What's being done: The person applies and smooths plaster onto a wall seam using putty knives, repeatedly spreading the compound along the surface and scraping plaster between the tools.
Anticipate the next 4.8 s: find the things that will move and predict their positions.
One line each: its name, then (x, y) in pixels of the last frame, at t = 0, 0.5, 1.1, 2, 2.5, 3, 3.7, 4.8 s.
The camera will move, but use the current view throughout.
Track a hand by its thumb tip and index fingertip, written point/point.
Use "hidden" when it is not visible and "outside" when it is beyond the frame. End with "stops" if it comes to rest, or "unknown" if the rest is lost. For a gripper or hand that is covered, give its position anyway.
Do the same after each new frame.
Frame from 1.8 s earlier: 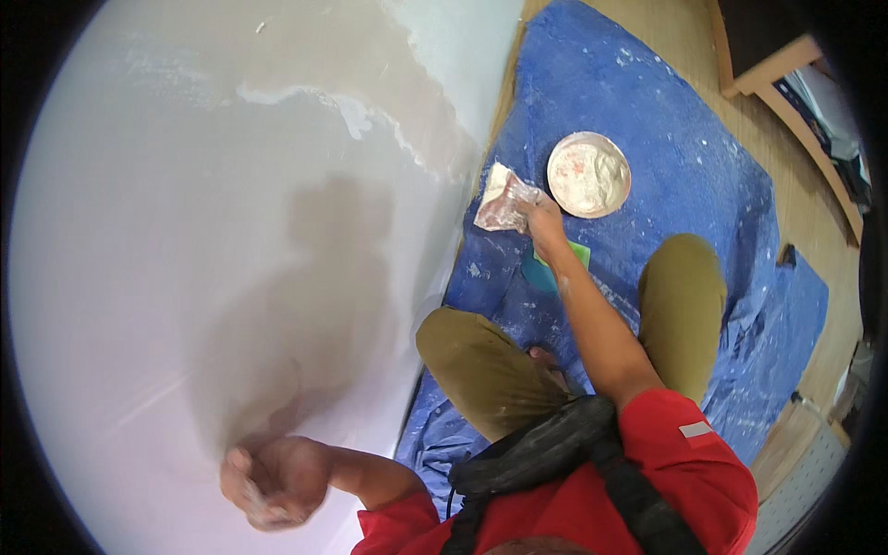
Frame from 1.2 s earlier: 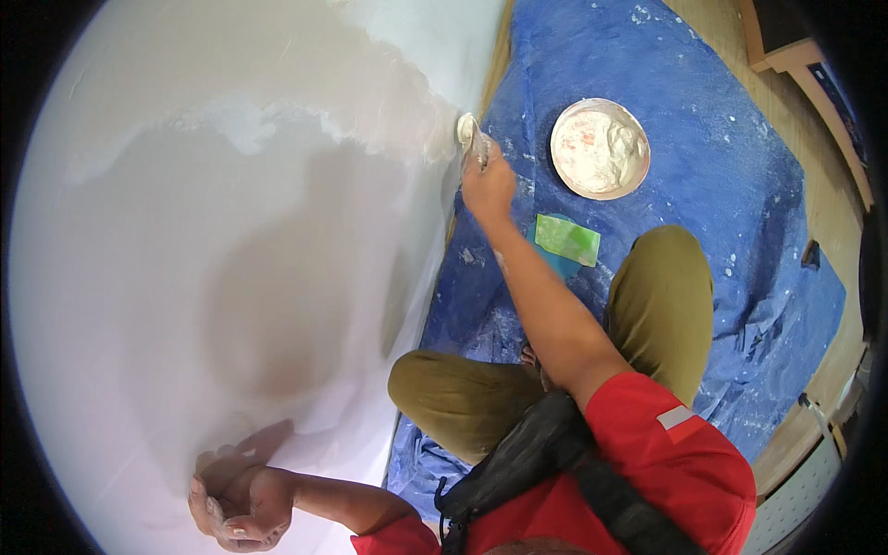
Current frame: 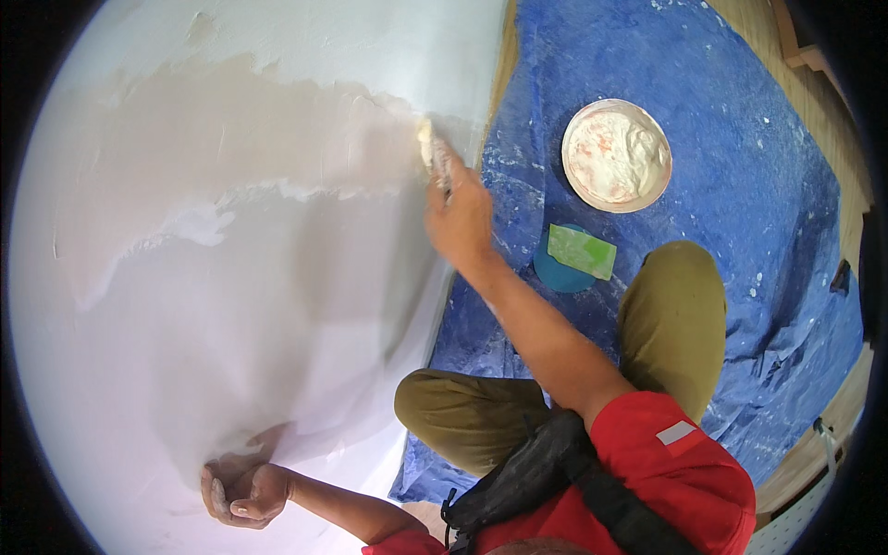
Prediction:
plaster-covered reddish putty scraper: (434, 153) (463, 143) (468, 149) (482, 157) (401, 196) (458, 223) (432, 142) (489, 157)
left hand: (230, 507)/(214, 477) (232, 509)/(215, 479) (236, 510)/(216, 478) (239, 509)/(222, 475) (239, 506)/(222, 472) (240, 511)/(224, 478) (249, 504)/(228, 469) (247, 518)/(227, 479)
right hand: (442, 182)/(450, 149) (467, 170)/(474, 142) (466, 151)/(471, 139) (489, 161)/(494, 146) (427, 221)/(425, 174) (457, 239)/(445, 210) (439, 145)/(440, 127) (491, 166)/(497, 153)

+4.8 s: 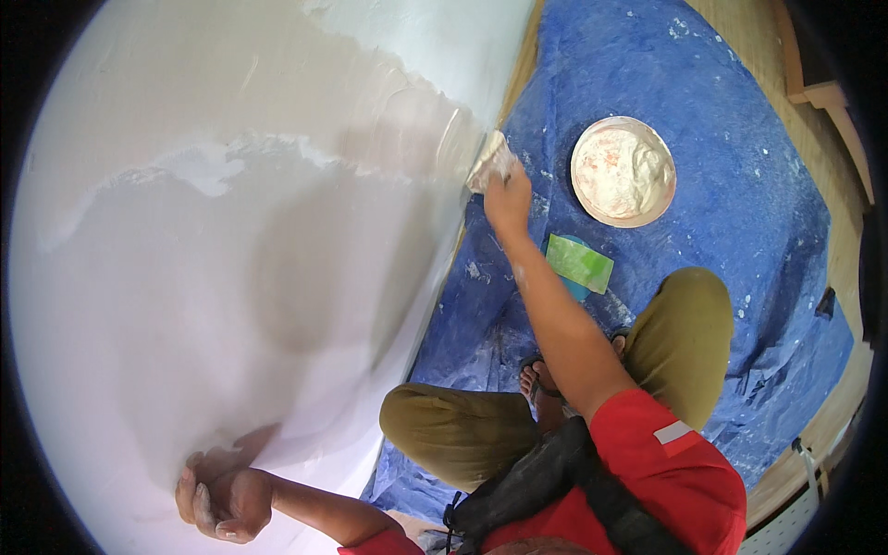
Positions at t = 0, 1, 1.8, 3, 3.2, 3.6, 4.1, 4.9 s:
plaster-covered reddish putty scraper: (493, 162) (463, 141) (448, 141) (399, 237) (479, 181) (389, 138) (380, 234) (339, 117)
left hand: (219, 529)/(197, 483) (217, 525)/(199, 478) (223, 519)/(202, 473) (224, 517)/(202, 474) (224, 515)/(203, 469) (223, 514)/(206, 467) (223, 512)/(206, 468) (223, 506)/(213, 469)
right hand: (495, 172)/(501, 159) (468, 176)/(472, 139) (441, 153)/(446, 135) (420, 263)/(402, 227) (486, 182)/(487, 170) (396, 168)/(403, 139) (419, 259)/(392, 221) (346, 127)/(358, 107)

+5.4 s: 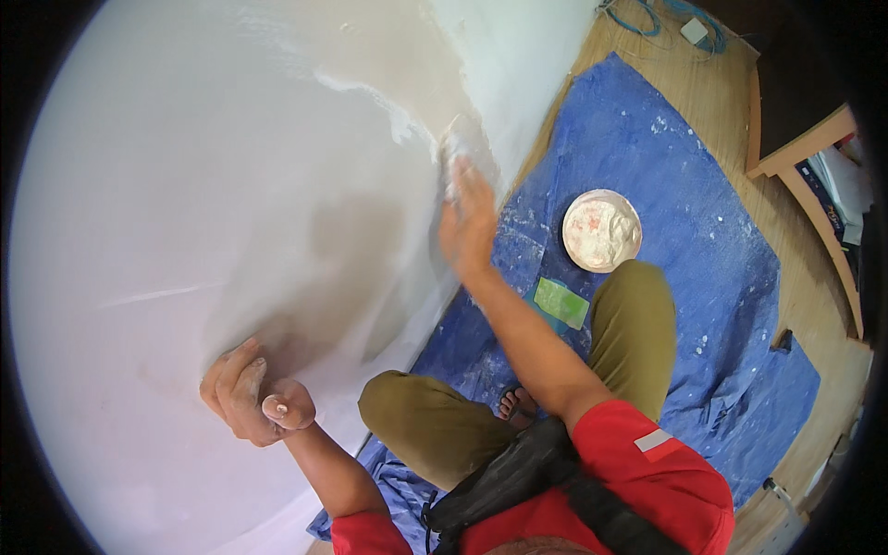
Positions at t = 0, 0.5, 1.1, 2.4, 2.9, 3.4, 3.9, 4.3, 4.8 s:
plaster-covered reddish putty scraper: (454, 161) (481, 191) (453, 121) (496, 206) (512, 195) (511, 226) (490, 179) (527, 232) (481, 221)
left hand: (263, 395)/(260, 361) (258, 397)/(254, 363) (274, 393)/(270, 362) (237, 437)/(224, 381) (243, 436)/(227, 381) (241, 435)/(224, 378) (260, 418)/(241, 371) (253, 431)/(238, 378) (225, 446)/(210, 388)
right hand: (459, 196)/(461, 162) (487, 183)/(481, 182) (475, 128)/(469, 119) (501, 206)/(495, 203) (511, 218)/(514, 199) (515, 233)/(514, 228) (497, 182)/(494, 178) (530, 244)/(534, 234) (473, 249)/(486, 219)

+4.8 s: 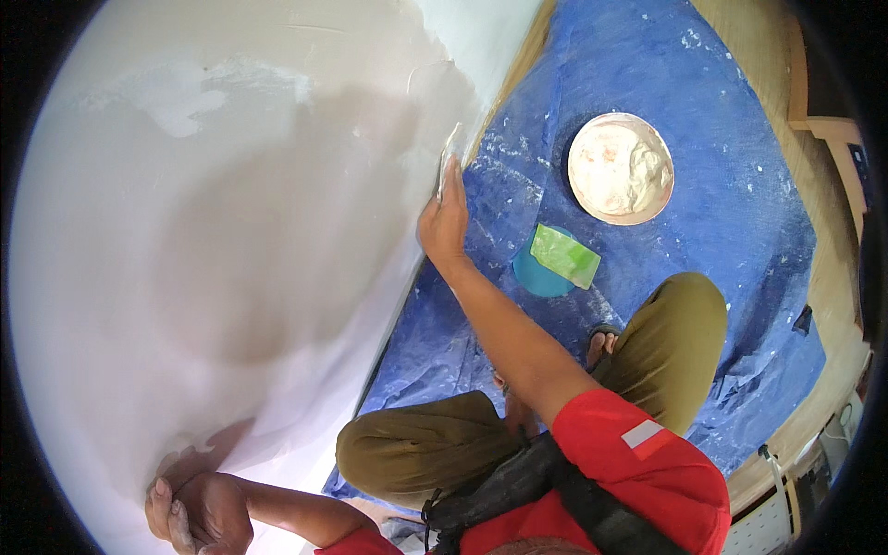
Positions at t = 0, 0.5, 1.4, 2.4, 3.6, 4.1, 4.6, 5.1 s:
plaster-covered reddish putty scraper: (448, 160) (474, 158) (453, 201) (482, 147) (441, 121) (577, 118) (495, 147) (479, 178)
left hand: (197, 545)/(160, 494) (194, 540)/(163, 489) (193, 542)/(159, 493) (192, 542)/(159, 490) (200, 525)/(171, 474) (198, 535)/(184, 486) (200, 531)/(184, 478) (204, 545)/(172, 493)
right hand: (441, 197)/(454, 157) (478, 159)/(475, 156) (458, 225)/(461, 195) (483, 163)/(489, 153) (442, 130)/(441, 113) (614, 141)/(597, 134) (502, 162)/(502, 147) (477, 207)/(478, 177)

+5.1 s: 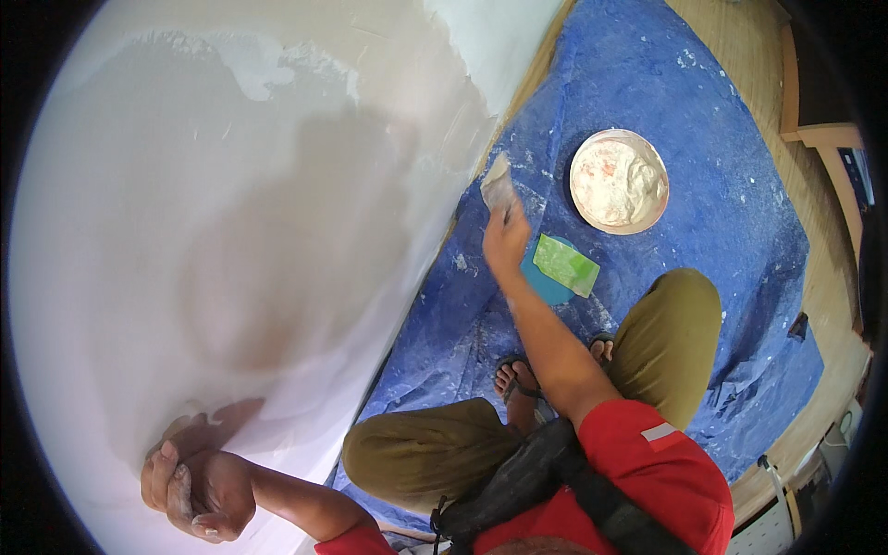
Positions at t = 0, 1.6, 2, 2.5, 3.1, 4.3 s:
plaster-covered reddish putty scraper: (498, 185) (492, 206) (473, 143) (504, 195) (596, 180) (607, 149)
green plastic putty scraper: (566, 265) (566, 265) (566, 265) (566, 265) (566, 265) (494, 249)
left hand: (198, 522)/(170, 463) (193, 514)/(170, 455) (194, 500)/(175, 445) (192, 494)/(172, 440) (525, 295)/(510, 283) (470, 285)/(463, 265)
right hand: (495, 211)/(497, 183) (492, 226)/(491, 199) (478, 150)/(485, 138) (516, 206)/(510, 189) (614, 193)/(614, 174) (634, 171)/(626, 155)

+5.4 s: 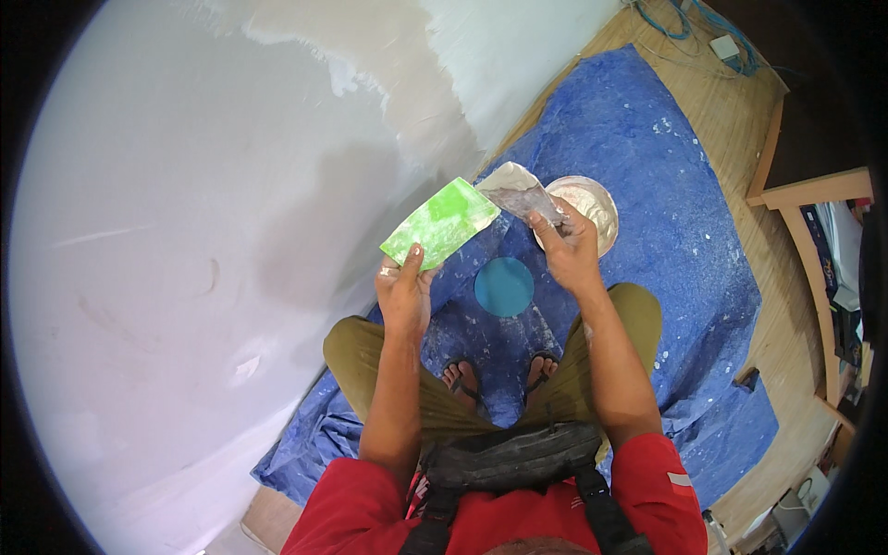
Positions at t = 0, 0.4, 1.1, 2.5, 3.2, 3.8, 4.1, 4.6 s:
plaster-covered reddish putty scraper: (519, 193) (518, 197) (496, 196) (474, 224) (449, 165) (463, 167) (416, 171) (471, 170)
green plastic putty scraper: (440, 226) (443, 223) (437, 220) (430, 255) (350, 330) (352, 317) stops
left hand: (416, 246)/(417, 233) (420, 246)/(417, 230) (406, 244)/(406, 224) (435, 264)/(430, 249) (345, 360)/(340, 347) (346, 343)/(342, 334) (351, 333)/(347, 326) (349, 336)/(346, 330)
right hand: (532, 216)/(528, 199) (528, 221)/(524, 201) (525, 220)/(505, 197) (491, 226)/(486, 218) (442, 193)/(456, 165) (465, 175)/(469, 172) (427, 191)/(435, 173) (471, 186)/(479, 169)

